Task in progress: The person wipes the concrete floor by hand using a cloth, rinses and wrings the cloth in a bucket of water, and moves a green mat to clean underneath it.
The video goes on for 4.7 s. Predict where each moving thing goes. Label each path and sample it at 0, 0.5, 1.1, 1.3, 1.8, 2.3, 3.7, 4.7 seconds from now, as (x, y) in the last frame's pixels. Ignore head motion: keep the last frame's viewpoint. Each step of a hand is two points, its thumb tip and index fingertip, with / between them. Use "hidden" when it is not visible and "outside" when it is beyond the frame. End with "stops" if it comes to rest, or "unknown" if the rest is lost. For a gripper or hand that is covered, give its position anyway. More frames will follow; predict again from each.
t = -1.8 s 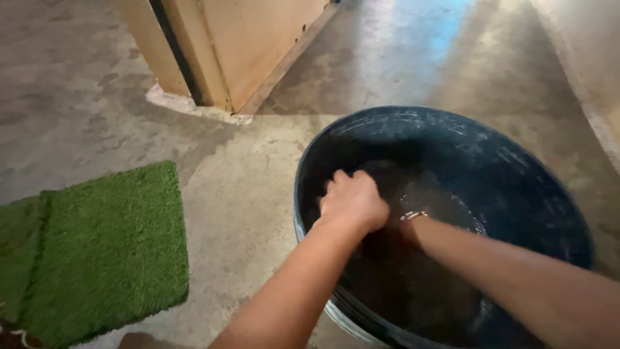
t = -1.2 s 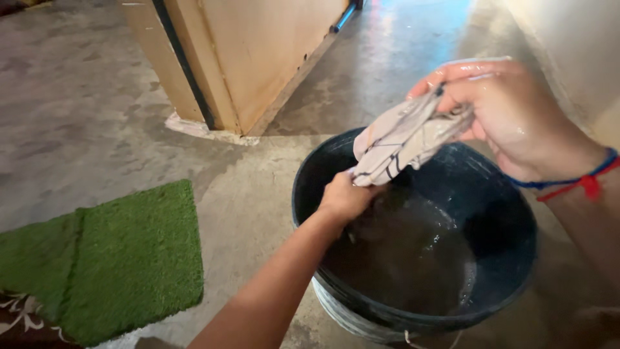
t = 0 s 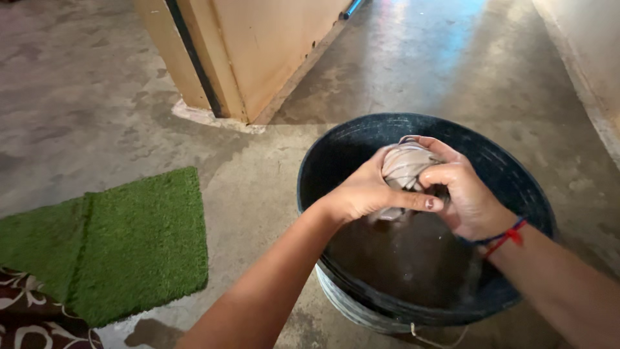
beige cloth with dark stripes: (407, 173) (393, 172) (393, 193) (382, 212) (392, 193) (398, 176) (407, 169) (373, 218)
left hand: (429, 207)/(409, 146) (428, 197)/(425, 188) (418, 203)/(412, 212) (407, 213)/(399, 214) (404, 211)/(365, 177) (417, 158)/(413, 175) (415, 196)/(396, 189) (386, 223)/(376, 222)
right hand: (426, 179)/(408, 144) (391, 150)/(384, 132) (391, 167)/(381, 156) (377, 172)/(371, 173) (376, 166)/(379, 171) (399, 128)/(383, 111) (402, 139)/(391, 146) (365, 166)/(371, 166)

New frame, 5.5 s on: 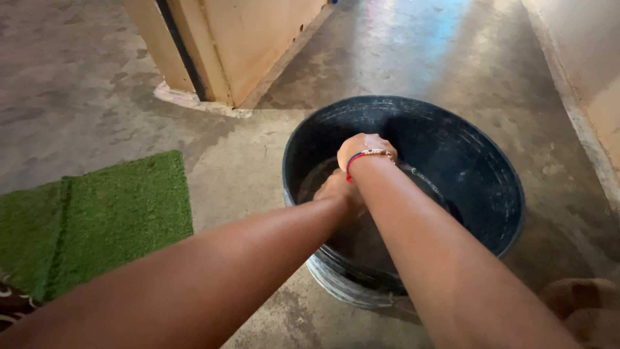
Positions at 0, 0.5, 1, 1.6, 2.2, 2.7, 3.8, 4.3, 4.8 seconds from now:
beige cloth with dark stripes: hidden hidden hidden (265, 188) outside hidden hidden hidden hidden
green artificial grass mat: (89, 225) (89, 225) (89, 225) (89, 225) (89, 225) (89, 225) outside outside outside
left hand: (380, 192)/(356, 187) (379, 200)/(361, 188) (383, 183)/(347, 167) (269, 209)/(276, 212) outside unknown
right hand: (353, 150)/(361, 151) (359, 156)/(364, 156) (354, 139)/(361, 140) (292, 186)/(260, 129) outside unknown

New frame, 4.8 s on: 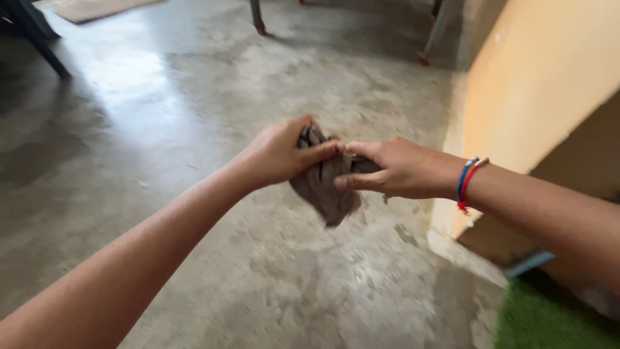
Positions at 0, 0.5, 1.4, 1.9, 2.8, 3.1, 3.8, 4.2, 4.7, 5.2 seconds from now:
beige cloth with dark stripes: (326, 182) (219, 132) (190, 179) (360, 40) (417, 147) (415, 151) (325, 119) (327, 146) (335, 160) (331, 157)
left hand: (338, 148)/(313, 144) (165, 179)/(167, 138) (156, 145)/(144, 137) (270, 78)/(271, 79) (264, 155)/(261, 142) (273, 162)/(253, 124) (277, 157)/(251, 124) (277, 160)/(252, 123) (271, 181)/(269, 165) (235, 193)/(230, 189)
right hand: (337, 186)/(335, 155) (214, 93)/(210, 97) (224, 98)/(215, 98) outside (384, 134)/(409, 122) (388, 123)/(413, 120) (282, 122)/(290, 107) (305, 170)/(304, 151) (315, 185)/(310, 165) (345, 182)/(330, 171)

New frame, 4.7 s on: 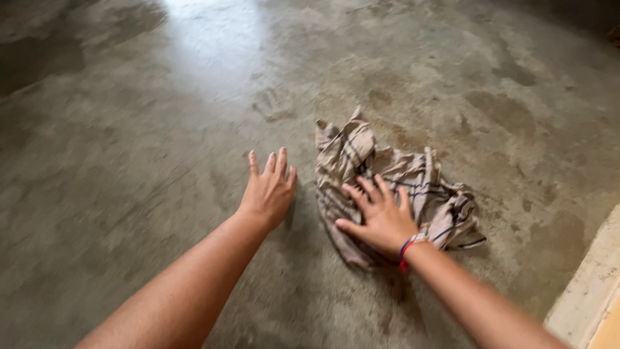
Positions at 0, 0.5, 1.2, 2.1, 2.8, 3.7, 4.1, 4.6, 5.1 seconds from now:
beige cloth with dark stripes: (387, 196) (378, 201) (361, 207) (394, 199) (272, 65) (423, 179) (350, 178) (237, 211) (483, 283)
left hand: (281, 193)/(288, 167) (209, 213)/(203, 203) (226, 161)/(189, 155) (206, 170)/(208, 95) (203, 168)/(194, 99) (200, 168)/(207, 110) (195, 191)/(177, 151) (218, 198)/(203, 165) (299, 236)/(304, 185)
right hand: (340, 226)/(346, 187) (384, 255)/(368, 221) (379, 189)/(410, 208) (369, 170)/(422, 171) (239, 54)/(256, 31) (421, 172)/(442, 156) (303, 159)/(324, 145) (209, 239)/(213, 223) (481, 278)/(506, 267)

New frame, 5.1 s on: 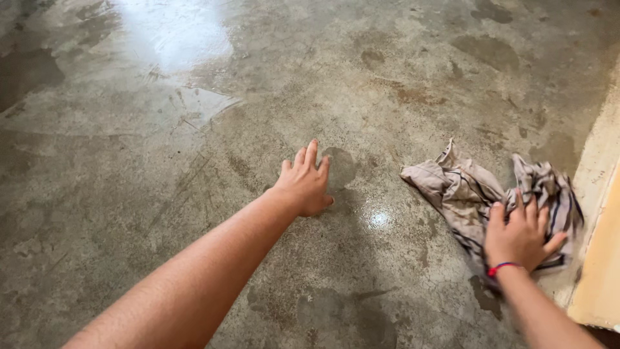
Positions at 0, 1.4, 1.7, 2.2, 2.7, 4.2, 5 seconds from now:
beige cloth with dark stripes: (499, 208) (383, 119) (255, 148) (318, 72) (219, 21) (155, 199) (27, 183)
left hand: (331, 201)/(324, 154) (262, 113)/(243, 94) (222, 140)/(200, 119) (126, 125)/(87, 119) (116, 113)/(75, 107) (30, 305)/outside (59, 306)/outside
right hand: (497, 204)/(516, 191) (345, 100)/(375, 72) (213, 151)/(211, 118) (300, 48)/(329, 26) (167, 17)/outside (117, 194)/(90, 183) outside

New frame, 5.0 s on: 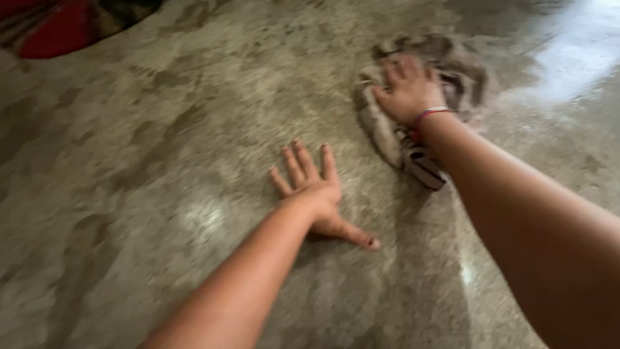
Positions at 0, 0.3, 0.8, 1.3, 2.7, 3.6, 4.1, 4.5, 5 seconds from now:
beige cloth with dark stripes: (424, 102) (310, 156) outside (511, 294) (519, 307) (508, 301) (535, 267) outside outside
left hand: (373, 245)/(320, 141) (358, 262)/(304, 152) outside/(286, 228) outside/(259, 302) (312, 334)/(299, 265) (311, 333)/(293, 264) (308, 313)/(303, 265) (175, 293)/(180, 273) outside/(43, 323)
right hand: (374, 90)/(388, 61) (283, 202)/(253, 169) outside (497, 256)/(489, 216) (510, 247)/(484, 235) (517, 242)/(492, 229) (490, 245)/(528, 210) outside/(206, 336) outside

